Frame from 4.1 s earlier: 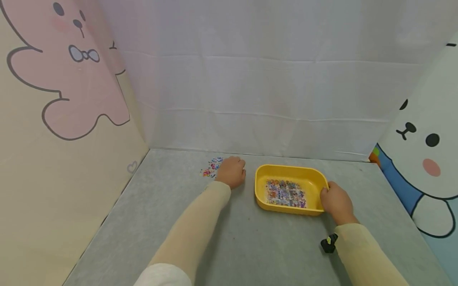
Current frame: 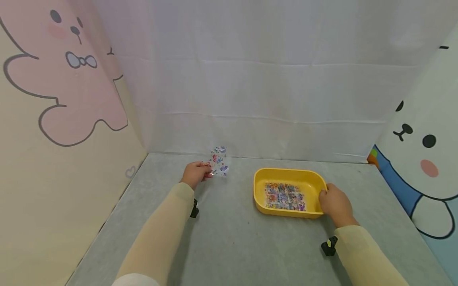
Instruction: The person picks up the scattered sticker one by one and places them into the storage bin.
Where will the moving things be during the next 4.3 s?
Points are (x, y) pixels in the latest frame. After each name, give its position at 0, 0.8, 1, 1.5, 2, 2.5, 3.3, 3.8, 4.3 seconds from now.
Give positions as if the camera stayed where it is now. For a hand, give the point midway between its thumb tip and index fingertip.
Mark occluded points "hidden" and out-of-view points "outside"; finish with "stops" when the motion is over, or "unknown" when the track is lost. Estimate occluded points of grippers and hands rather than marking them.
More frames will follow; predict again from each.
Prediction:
clear sheet of colorful stickers: (218, 162) (235, 165) (240, 165) (259, 167) (281, 176) (289, 185) (288, 196) (292, 200) (293, 200)
left hand: (210, 168) (226, 170) (230, 171) (248, 175) (267, 183) (279, 193) (269, 194) (266, 194) (253, 185)

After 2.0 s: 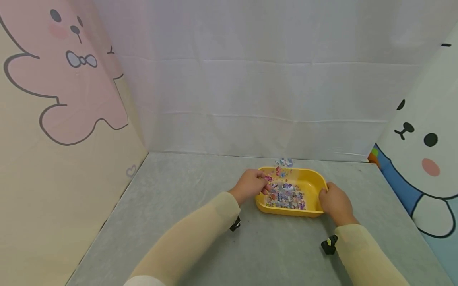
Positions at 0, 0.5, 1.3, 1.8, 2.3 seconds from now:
clear sheet of colorful stickers: (281, 175) (289, 184) (288, 195) (292, 199) (293, 199)
left hand: (267, 182) (279, 192) (269, 193) (266, 193) (253, 184)

